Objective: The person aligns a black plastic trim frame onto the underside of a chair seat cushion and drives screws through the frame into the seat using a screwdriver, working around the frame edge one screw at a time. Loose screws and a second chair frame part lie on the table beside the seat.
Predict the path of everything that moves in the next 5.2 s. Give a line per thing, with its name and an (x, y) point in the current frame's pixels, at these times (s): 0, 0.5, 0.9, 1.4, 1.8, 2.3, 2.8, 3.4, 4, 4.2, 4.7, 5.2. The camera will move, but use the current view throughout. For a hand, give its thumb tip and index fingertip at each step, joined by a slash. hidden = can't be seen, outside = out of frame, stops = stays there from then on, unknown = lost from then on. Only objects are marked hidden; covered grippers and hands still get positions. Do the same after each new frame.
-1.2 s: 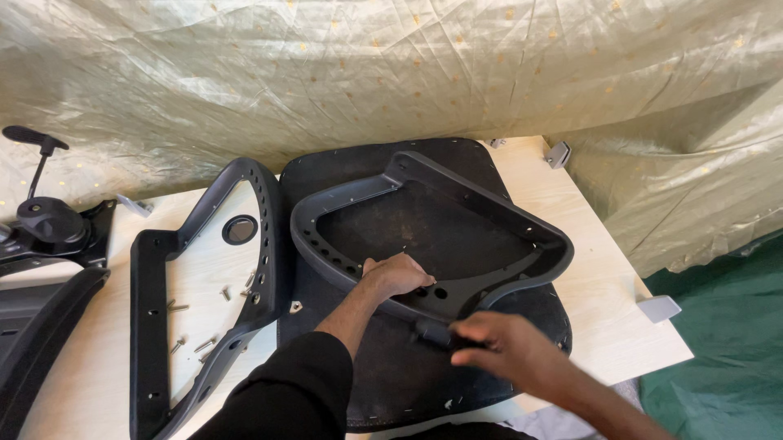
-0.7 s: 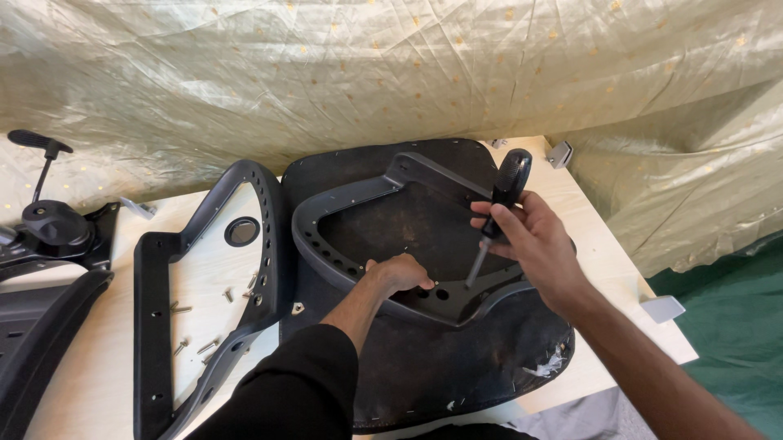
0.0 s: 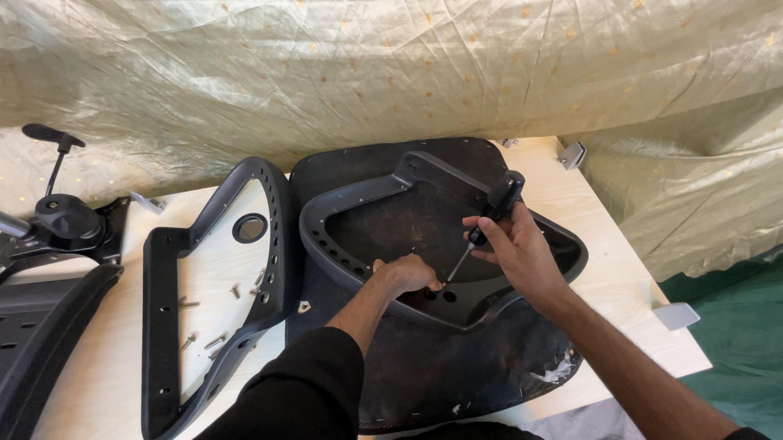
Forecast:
black-handled screwdriver: (486, 222) (485, 223) (484, 224) (481, 227) (488, 234) (480, 228) (463, 229) (462, 227) (467, 226) (470, 227) (466, 226) (463, 229)
right hand: (484, 219)/(484, 209) (483, 221)/(482, 208) (479, 220)/(481, 211) (477, 235)/(473, 220) (481, 250)/(475, 237) (467, 242)/(470, 230) (451, 248)/(462, 234) (445, 248)/(462, 235) (448, 246)/(463, 237) (446, 247)/(449, 244) (447, 248)/(462, 239) (453, 251)/(453, 239)

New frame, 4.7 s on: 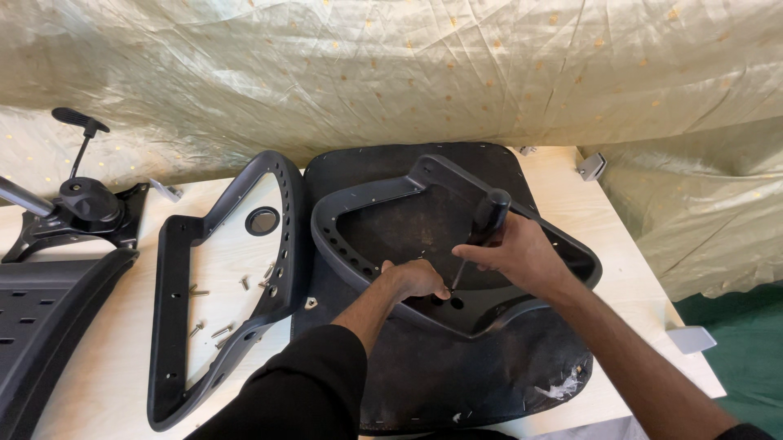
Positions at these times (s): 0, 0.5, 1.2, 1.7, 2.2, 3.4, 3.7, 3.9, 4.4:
black-handled screwdriver: (481, 232) (478, 236) (478, 234) (482, 237) (495, 240) (485, 240) (489, 242) (487, 238) (500, 240)
left hand: (447, 295)/(438, 289) (447, 294)/(437, 286) (448, 295)/(439, 290) (445, 294)/(435, 288) (445, 293)/(436, 291) (446, 294)/(434, 291) (444, 294)/(440, 292) (444, 292)/(443, 291) (431, 260)/(416, 247)
right hand: (461, 254)/(476, 246) (467, 257)/(467, 245) (465, 257)/(472, 248) (471, 258)/(463, 246) (471, 256)/(471, 250) (470, 264)/(476, 250) (473, 263)/(468, 253) (471, 260)/(470, 250) (474, 252)/(481, 248)

